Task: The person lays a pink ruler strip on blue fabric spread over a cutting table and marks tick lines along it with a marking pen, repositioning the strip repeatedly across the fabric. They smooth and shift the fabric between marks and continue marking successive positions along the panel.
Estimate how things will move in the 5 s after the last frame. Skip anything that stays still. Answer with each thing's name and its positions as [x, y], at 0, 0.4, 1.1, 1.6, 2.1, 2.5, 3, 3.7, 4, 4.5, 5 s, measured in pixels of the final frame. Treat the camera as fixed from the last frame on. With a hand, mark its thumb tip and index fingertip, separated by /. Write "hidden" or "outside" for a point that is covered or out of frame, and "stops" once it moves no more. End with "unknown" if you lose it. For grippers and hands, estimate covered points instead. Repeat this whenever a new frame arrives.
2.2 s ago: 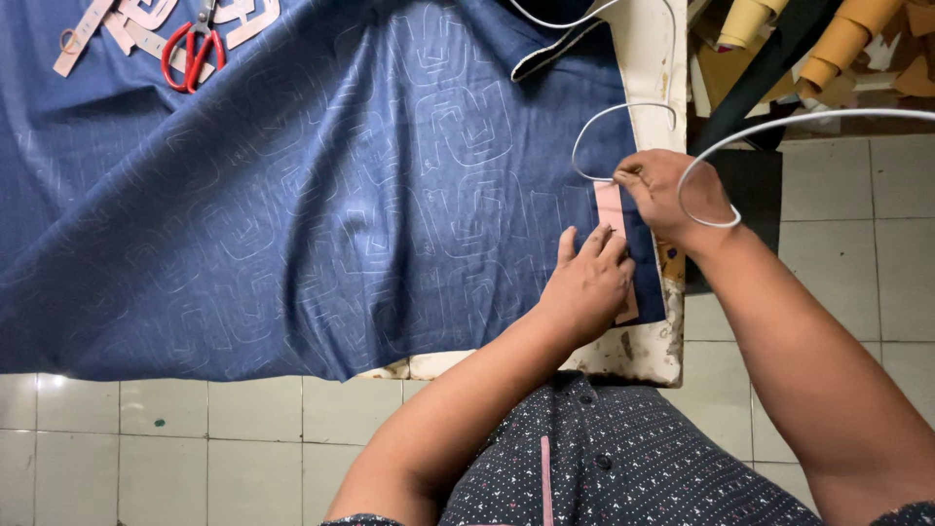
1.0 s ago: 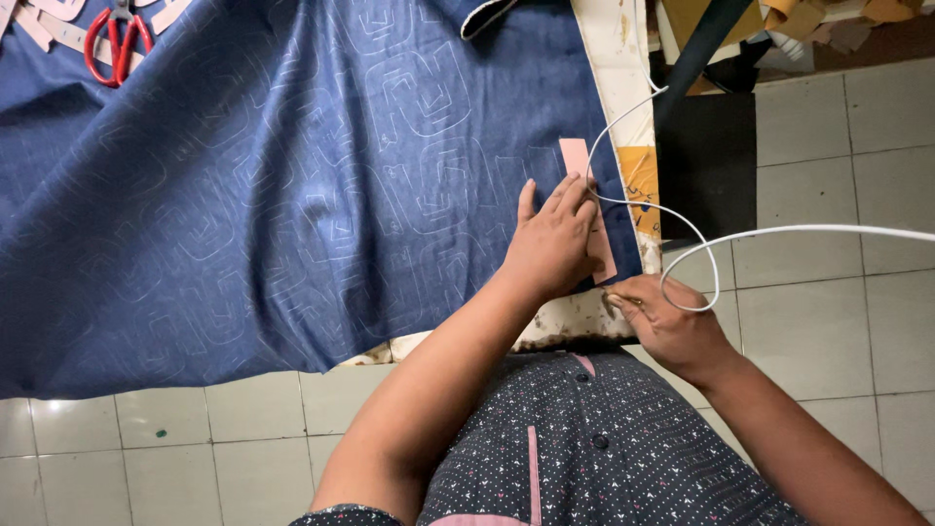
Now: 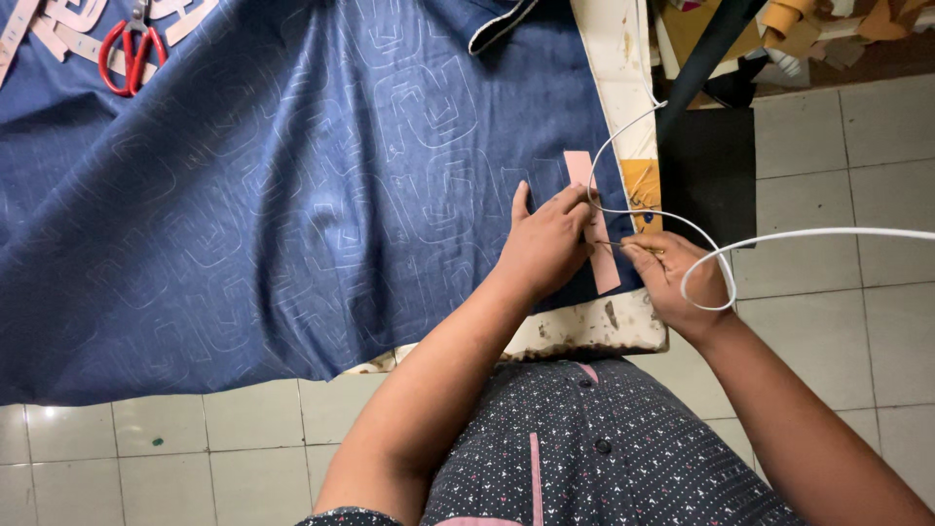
pink ruler strip: [592, 222] [592, 223] [593, 221] [589, 221] [638, 215] [633, 220] [564, 170] [556, 152] [520, 107] [485, 75] [479, 73]
thin marking pen: [628, 245] [624, 231] [622, 203] [612, 203] hidden hidden hidden hidden hidden [525, 108] hidden
blue fabric sheet: [314, 196] [314, 196] [314, 196] [314, 196] [306, 207] [278, 186] [240, 139] [295, 112] [278, 141] stops
left hand: [582, 235]/[593, 202] [586, 247]/[583, 222] [585, 254]/[581, 216] [579, 255]/[576, 217] [527, 289]/[510, 245] [528, 292]/[506, 249] [473, 157]/[463, 112] outside [468, 30]/[469, 0] [479, 121]/[464, 63] [465, 117]/[466, 65]
right hand: [633, 250]/[634, 242] [624, 235]/[623, 227] [621, 204]/[620, 197] [614, 208]/[609, 198] [634, 292]/[637, 258] [651, 271]/[666, 232] [574, 214]/[584, 223] [576, 187]/[581, 183] [554, 131]/[553, 135] [505, 109]/[509, 100] [499, 113]/[498, 87]

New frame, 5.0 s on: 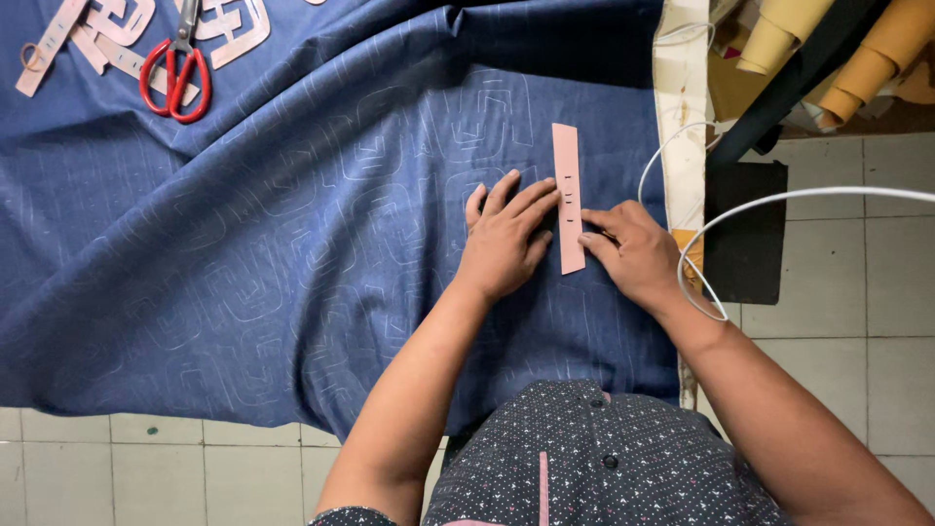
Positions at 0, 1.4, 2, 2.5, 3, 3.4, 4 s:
thin marking pen: hidden hidden hidden hidden [590, 178] [552, 200] [548, 120]
left hand: [548, 238]/[556, 190] [528, 229]/[546, 197] [555, 249]/[550, 199] [556, 254]/[557, 205] [568, 251]/[560, 220] [588, 262]/[580, 251] [565, 239]/[560, 211]
right hand: [584, 240]/[585, 214] [581, 252]/[578, 217] [578, 250]/[575, 216] [579, 250]/[577, 216] [586, 183]/[583, 174] [541, 214]/[547, 210] [537, 123]/[539, 121]

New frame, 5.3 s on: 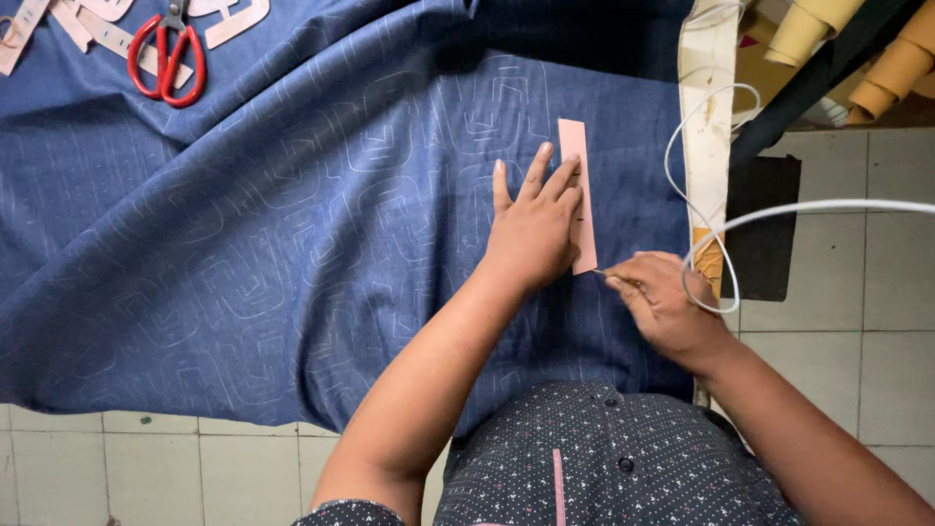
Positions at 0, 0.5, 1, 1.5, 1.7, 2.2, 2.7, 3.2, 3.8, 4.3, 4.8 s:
pink ruler strip: [579, 197] [576, 196] [578, 195] [578, 195] [578, 195] [580, 195] [617, 193] [619, 193] [621, 193] [621, 192] [615, 188]
thin marking pen: [619, 278] [598, 231] [609, 220] [612, 195] [605, 198] [612, 171] hidden hidden hidden [672, 175] [625, 177]
left hand: [567, 249]/[577, 190] [552, 209]/[572, 197] [572, 239]/[571, 197] [572, 240]/[563, 207] [571, 239]/[564, 207] [572, 242]/[565, 208] [606, 250]/[608, 187] [606, 241]/[610, 186] [611, 256]/[614, 182] [608, 250]/[615, 202] [624, 243]/[615, 203]
right hand: [611, 285]/[612, 274] [587, 232]/[587, 224] [606, 219]/[608, 213] [609, 194]/[608, 189] [601, 196]/[599, 189] [620, 169]/[615, 165] [635, 252]/[638, 207] [635, 257]/[637, 210] [636, 258]/[635, 210] [668, 194]/[665, 179] [615, 185]/[618, 186]

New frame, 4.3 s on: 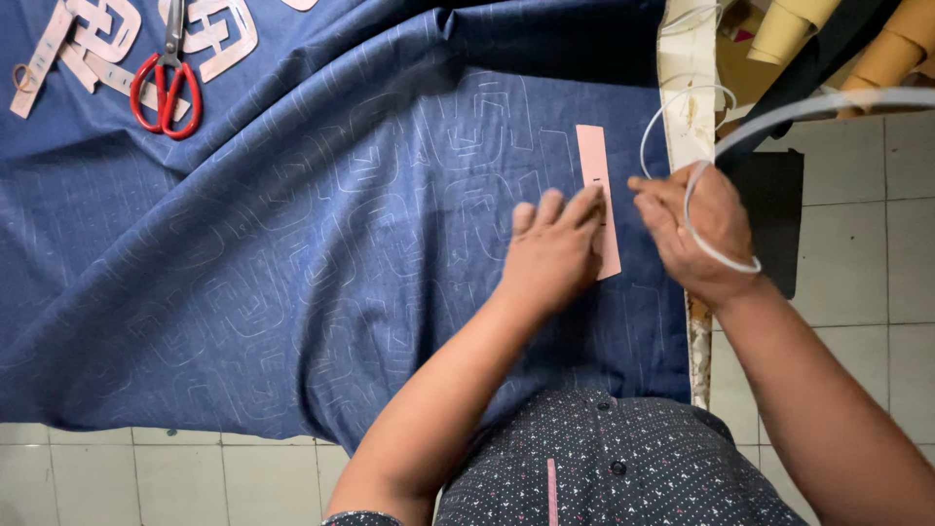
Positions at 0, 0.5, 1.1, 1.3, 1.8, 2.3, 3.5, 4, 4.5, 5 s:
pink ruler strip: [600, 202] [597, 197] [595, 193] [597, 196] [600, 202] [601, 202] [603, 199] [602, 199] [604, 198] [642, 197]
thin marking pen: [646, 184] [602, 187] [608, 116] [618, 126] [647, 283] [630, 290] [633, 207] [627, 190] [656, 179] [686, 247]
left hand: [591, 259]/[596, 212] [609, 251]/[598, 212] [612, 237]/[609, 222] [608, 244]/[608, 222] [595, 236]/[603, 217] [587, 240]/[605, 212] [596, 244]/[590, 224] [593, 241]/[587, 224] [595, 245]/[592, 210] [633, 248]/[638, 190]
right hand: [643, 204]/[639, 188] [592, 196]/[596, 197] [597, 117]/[599, 116] [615, 125]/[619, 122] [645, 291]/[646, 281] [621, 295]/[624, 286] [630, 209]/[626, 202] [623, 189]/[617, 183] [656, 173]/[644, 176] [663, 258]/[665, 217]

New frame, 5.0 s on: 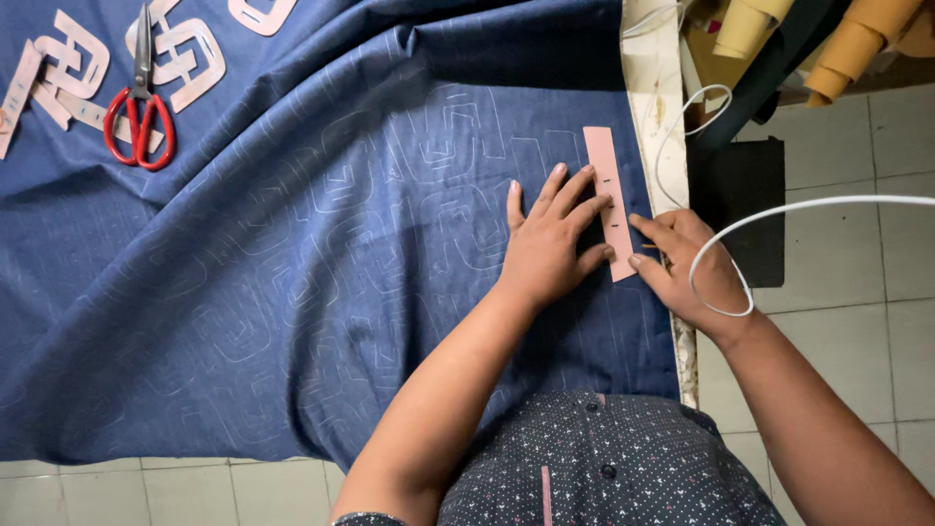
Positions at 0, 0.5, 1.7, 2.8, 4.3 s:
thin marking pen: [657, 250] [654, 248] [621, 178] [631, 134] [639, 260]
left hand: [606, 254]/[605, 197] [607, 245]/[603, 185] [620, 250]/[606, 203] [613, 232]/[617, 204] [597, 208]/[608, 198]
right hand: [635, 262]/[635, 222] [629, 276]/[631, 217] [608, 186]/[608, 182] [626, 141]/[628, 136] [629, 263]/[629, 257]

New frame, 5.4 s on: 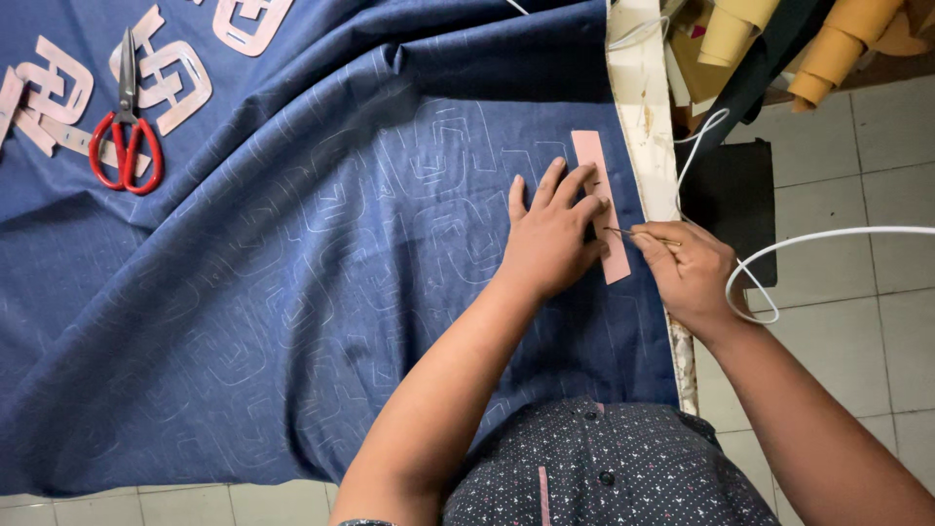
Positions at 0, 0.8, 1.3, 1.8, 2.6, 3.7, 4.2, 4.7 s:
pink ruler strip: [602, 206] [602, 205] [600, 205] [618, 228] [638, 239] [616, 366] [574, 256] [567, 261]
thin marking pen: [640, 235] [628, 201] [615, 184] hidden hidden hidden hidden hidden
blue fabric sheet: [302, 245] [302, 245] [302, 245] [302, 245] [315, 295] [286, 312] [281, 287] [305, 293]
left hand: [601, 254]/[598, 208] [597, 253]/[586, 220] [598, 252]/[588, 216] [532, 275]/[544, 245] [546, 354]/[513, 300] [558, 484]/[536, 436] [528, 375]/[528, 355] [563, 314]/[558, 265]
right hand: [640, 235]/[640, 229] [626, 197]/[628, 193] [615, 185]/[613, 179] [625, 273]/[657, 232] [638, 277]/[669, 255] [639, 395]/[641, 377] [579, 297]/[599, 276] [592, 307]/[585, 267]

